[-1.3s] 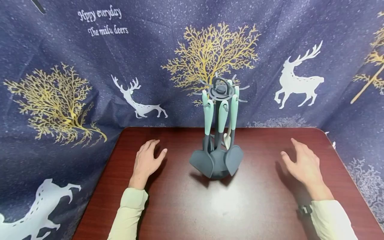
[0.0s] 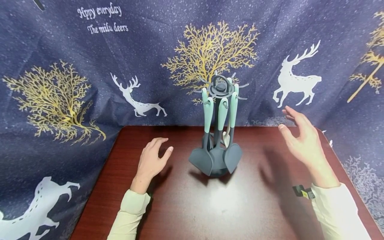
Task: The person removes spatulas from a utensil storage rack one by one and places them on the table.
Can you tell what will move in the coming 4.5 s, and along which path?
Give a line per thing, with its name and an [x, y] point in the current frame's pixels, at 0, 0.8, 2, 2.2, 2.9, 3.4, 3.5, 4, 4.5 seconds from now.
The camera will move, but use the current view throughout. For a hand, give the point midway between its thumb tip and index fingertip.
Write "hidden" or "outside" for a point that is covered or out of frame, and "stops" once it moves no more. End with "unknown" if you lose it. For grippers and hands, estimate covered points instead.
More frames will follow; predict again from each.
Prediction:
left hand: [169, 143] [175, 145] [183, 146] [184, 147] [186, 146] [188, 143] [189, 141] [193, 135] [196, 130]
right hand: [284, 115] [274, 104] [258, 85] [255, 84] [248, 81] [244, 80] stops

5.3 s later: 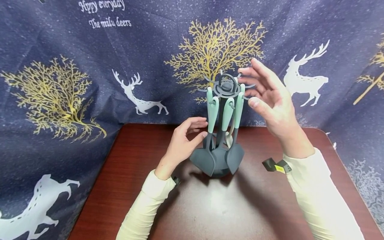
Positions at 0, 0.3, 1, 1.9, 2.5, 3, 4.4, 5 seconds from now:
gray spatula with mint handle: [208, 121] [208, 121] [208, 121] [207, 121] [205, 121] [202, 121] [192, 117] [186, 117]
left hand: [206, 126] [208, 126] [210, 128] [207, 128] [205, 126] [203, 126] [192, 121] [187, 120]

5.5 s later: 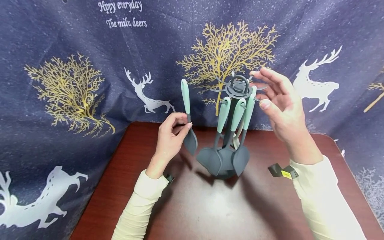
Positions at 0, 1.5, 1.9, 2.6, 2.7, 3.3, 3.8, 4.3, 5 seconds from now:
gray spatula with mint handle: [189, 118] [165, 125] [160, 128] [153, 131] [152, 131] [149, 135] [146, 138] [145, 140] [144, 145]
left hand: [188, 122] [164, 130] [160, 132] [152, 135] [151, 135] [148, 139] [144, 141] [143, 144] [142, 148]

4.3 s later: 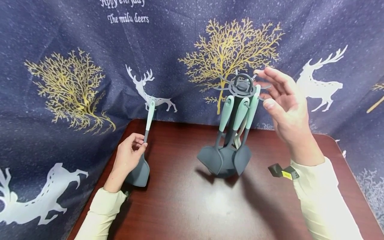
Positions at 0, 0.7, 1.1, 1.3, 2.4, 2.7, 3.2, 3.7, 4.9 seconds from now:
gray spatula with mint handle: [146, 138] [145, 143] [143, 147] [143, 149] [142, 151] [142, 152] stops
left hand: [143, 142] [143, 146] [141, 150] [141, 151] [140, 154] stops

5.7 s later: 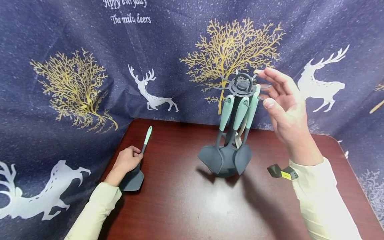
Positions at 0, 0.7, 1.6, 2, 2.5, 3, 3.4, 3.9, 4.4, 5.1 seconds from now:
left hand: [140, 154] [147, 150] [161, 144] [167, 142] [172, 140] [181, 141] [186, 142] [194, 143] [201, 143] [210, 143]

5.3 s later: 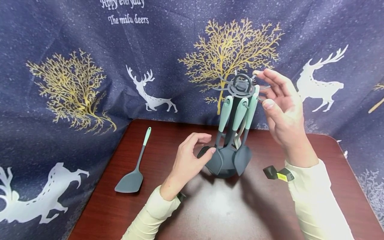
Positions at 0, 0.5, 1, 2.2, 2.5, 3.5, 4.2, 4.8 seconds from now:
gray spatula with mint handle: [219, 136] [219, 136] [219, 137] [217, 137] [215, 138] [202, 140] [187, 139] [174, 140]
left hand: [213, 144] [219, 142] [220, 142] [217, 143] [216, 144] [204, 145] [189, 144] [176, 146]

